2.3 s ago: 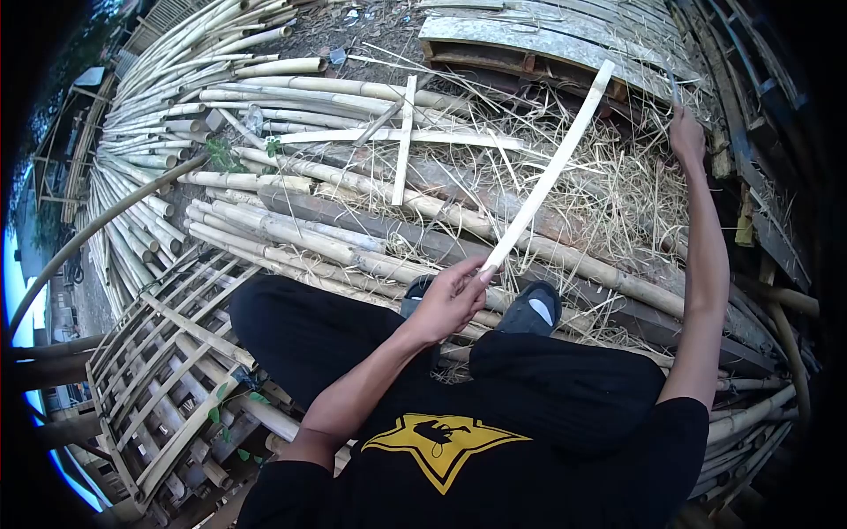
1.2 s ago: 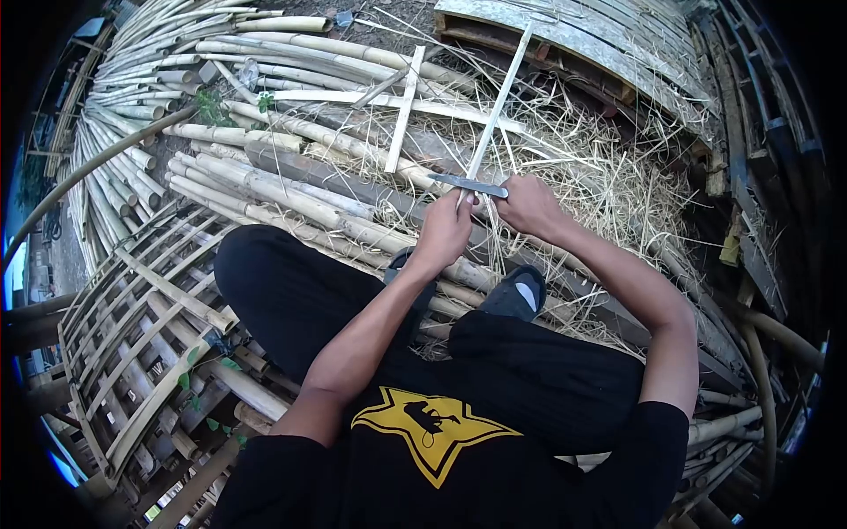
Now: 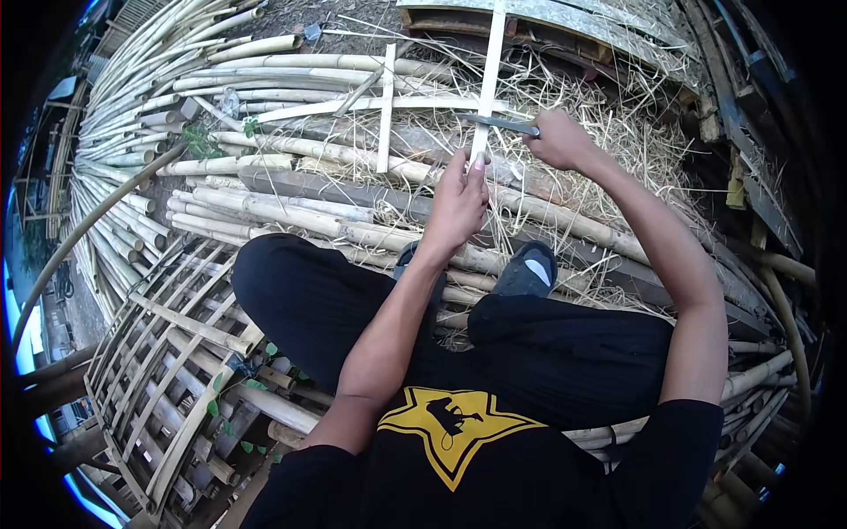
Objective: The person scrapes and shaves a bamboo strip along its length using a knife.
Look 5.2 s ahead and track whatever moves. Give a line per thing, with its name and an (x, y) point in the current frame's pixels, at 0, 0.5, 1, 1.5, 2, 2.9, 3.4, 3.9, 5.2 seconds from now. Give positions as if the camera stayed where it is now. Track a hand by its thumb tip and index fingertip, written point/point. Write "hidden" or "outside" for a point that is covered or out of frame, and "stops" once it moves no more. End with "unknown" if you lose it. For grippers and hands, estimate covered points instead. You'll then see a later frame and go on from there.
flat bamboo strip: (486, 106) (505, 149) (502, 153) (481, 151) (488, 161) (479, 158) (493, 169) (466, 178) (469, 169)
knife with black handle: (507, 124) (524, 110) (552, 86) (511, 114) (490, 184) (582, 88) (505, 115) (471, 154) (604, 64)
left hand: (483, 160)/(489, 160) (506, 195)/(504, 197) (499, 185)/(499, 193) (485, 176)/(490, 183) (492, 189)/(496, 198) (487, 176)/(493, 175) (501, 186)/(500, 184) (476, 172)/(481, 176) (479, 167)/(486, 169)
right hand: (531, 138)/(543, 143) (545, 129)/(551, 133) (524, 87)/(524, 105) (498, 131)/(520, 149) (520, 189)/(528, 187) (578, 109)/(600, 126) (493, 132)/(500, 143) (489, 167)/(503, 167) (612, 81)/(616, 98)

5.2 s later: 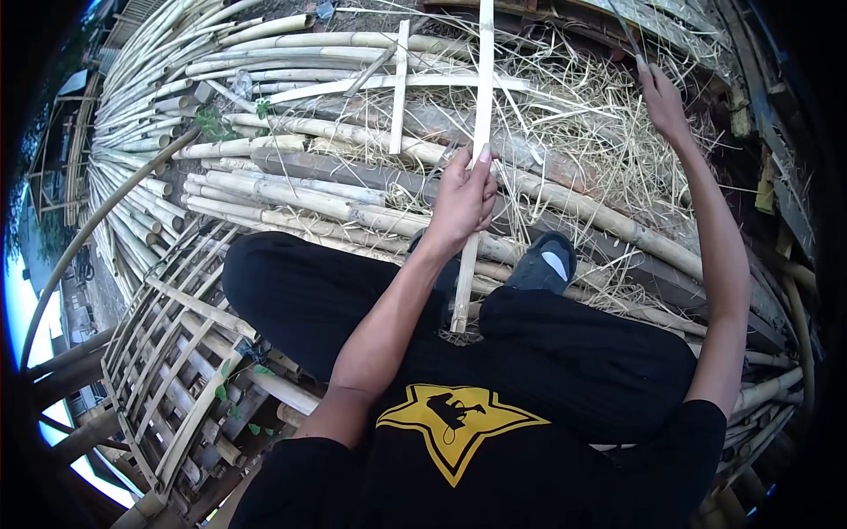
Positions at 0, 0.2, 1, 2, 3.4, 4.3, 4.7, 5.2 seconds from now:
flat bamboo strip: (479, 156) (481, 154) (482, 174) (472, 204) (471, 205) (469, 214) (470, 194) (465, 191)
knife with black handle: (633, 44) (503, 90) (505, 125) (511, 139) (488, 135) (665, 54) (568, 81) (483, 123)
left hand: (490, 154)/(499, 156) (485, 154)/(488, 149) (496, 157)/(501, 164) (488, 162)/(492, 172) (486, 161)/(492, 173) (485, 171)/(489, 188) (481, 155)/(492, 171) (479, 150)/(486, 151)
right hand: (641, 63)/(645, 82) (531, 108)/(548, 121) (524, 128)/(544, 123) (524, 152)/(550, 149) (524, 139)/(533, 135) (669, 67)/(680, 70) (559, 86)/(579, 100) (517, 132)/(529, 133)

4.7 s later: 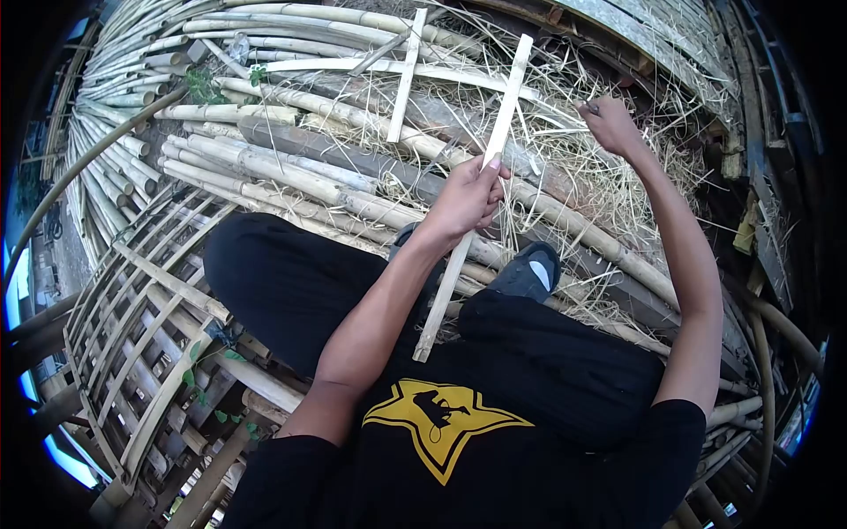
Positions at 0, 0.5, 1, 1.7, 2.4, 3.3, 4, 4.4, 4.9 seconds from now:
flat bamboo strip: (482, 198) (477, 195) (482, 210) (487, 211) (476, 199) (528, 201) (482, 187) (480, 198) (473, 198)
knife with black handle: (588, 103) (499, 128) (512, 112) (555, 110) (492, 130) (620, 76) (503, 124) (530, 91) (530, 83)
left hand: (499, 161)/(506, 178) (499, 157)/(502, 157) (508, 165)/(507, 170) (514, 174)/(513, 182) (497, 154)/(500, 172) (544, 196)/(539, 217) (507, 153)/(505, 174) (504, 148)/(505, 162) (493, 149)/(500, 165)
right hand: (579, 106)/(593, 123) (531, 143)/(541, 145) (542, 118)/(550, 118) (553, 146)/(575, 153) (519, 147)/(533, 149) (629, 84)/(635, 101) (533, 141)/(544, 145) (551, 102)/(567, 106) (541, 99)/(557, 129)

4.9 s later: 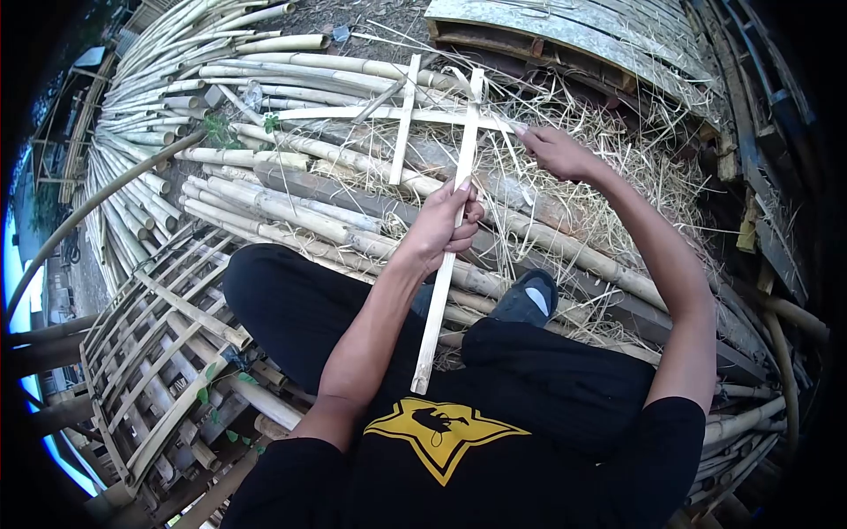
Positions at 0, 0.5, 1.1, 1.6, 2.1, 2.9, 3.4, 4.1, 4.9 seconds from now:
flat bamboo strip: (454, 227) (469, 229) (458, 232) (452, 219) (454, 229) (451, 233) (452, 237) (397, 129) (329, 200)
knife with black handle: (503, 118) (554, 104) (530, 111) (520, 112) (475, 163) (473, 162) (498, 124) (473, 168) (414, 215)
left hand: (469, 182)/(476, 196) (488, 189)/(490, 211) (478, 190)/(478, 209) (473, 184)/(476, 203) (473, 192)/(475, 213) (470, 189)/(472, 210) (469, 190)/(470, 208) (431, 176)/(416, 151) (293, 145)/(276, 138)
right hand: (514, 132)/(534, 157) (577, 83)/(583, 91) (537, 119)/(554, 118) (535, 125)/(553, 127) (503, 180)/(517, 170) (495, 171)/(511, 183) (510, 144)/(523, 171) (480, 186)/(497, 190) (417, 226)/(431, 227)

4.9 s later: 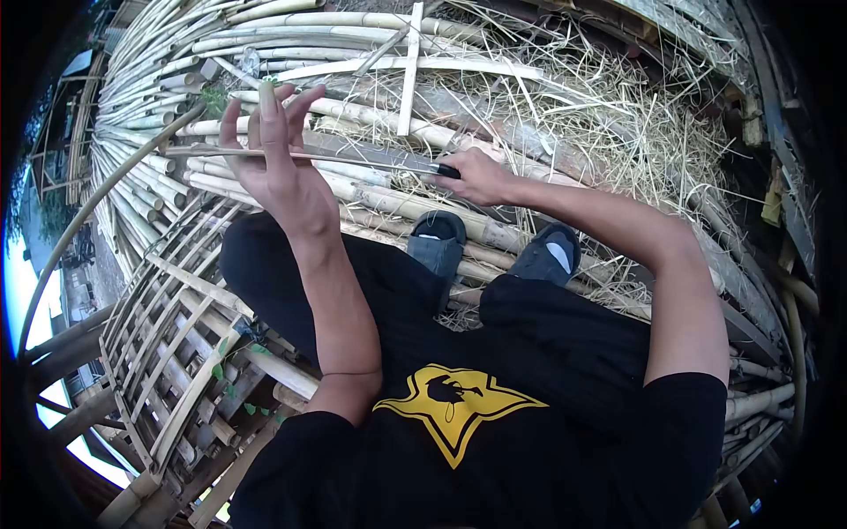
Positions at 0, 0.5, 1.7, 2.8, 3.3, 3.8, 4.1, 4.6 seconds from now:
flat bamboo strip: (324, 157) (309, 159) (365, 152) (363, 155) (376, 149) stops
knife with black handle: (423, 167) (464, 171) (499, 139) (475, 197) (549, 127) (470, 127) (479, 186) (476, 180)
left hand: (267, 102)/(253, 98) (256, 119)/(309, 156) (287, 109)/(339, 132) (293, 115)/(350, 146) (326, 112)/(372, 137) (325, 103)/(373, 135) stops
right hand: (427, 179)/(442, 179) (474, 189)/(478, 176) (491, 186)/(492, 181) (480, 215)/(492, 216) (507, 182)/(506, 164) (489, 174)/(492, 179) (491, 207)/(503, 208) (486, 207)/(491, 205)

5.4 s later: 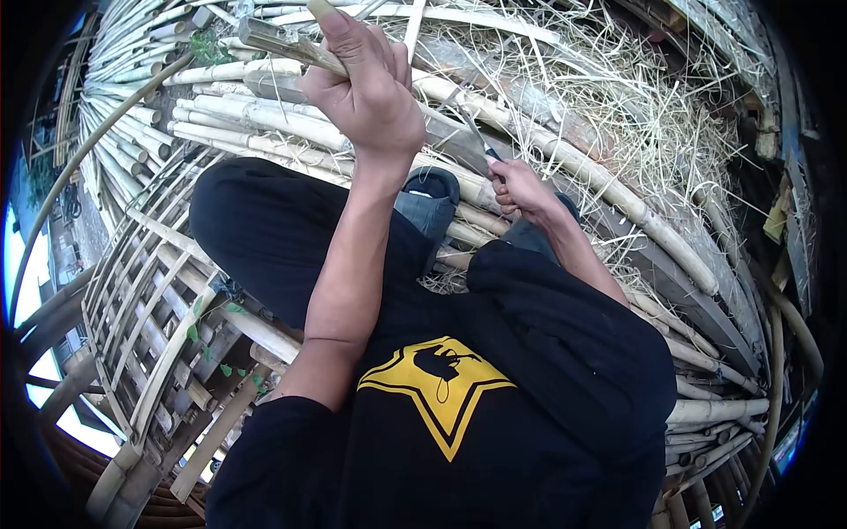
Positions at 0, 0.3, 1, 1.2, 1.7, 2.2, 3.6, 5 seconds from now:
flat bamboo strip: (377, 82) (357, 88) (338, 92) (341, 89) (345, 89) (343, 85) (353, 96) (349, 95)
knife with black handle: (479, 138) (466, 156) (482, 128) (472, 152) (471, 151) (478, 160) (489, 147) (489, 105)
left hand: (325, 27)/(375, 74) (290, 13)/(348, 68) (273, 17)/(329, 74) (270, 28)/(328, 83) (279, 17)/(337, 71) (283, 20)/(339, 73) (288, 25)/(346, 76) (274, 35)/(336, 78)
right hand: (491, 163)/(493, 181) (474, 174)/(485, 180) (484, 170)/(493, 159) (483, 184)/(490, 181) (478, 176)/(488, 166) (481, 180)/(492, 180) (494, 174)/(508, 180) (499, 145)/(503, 145)

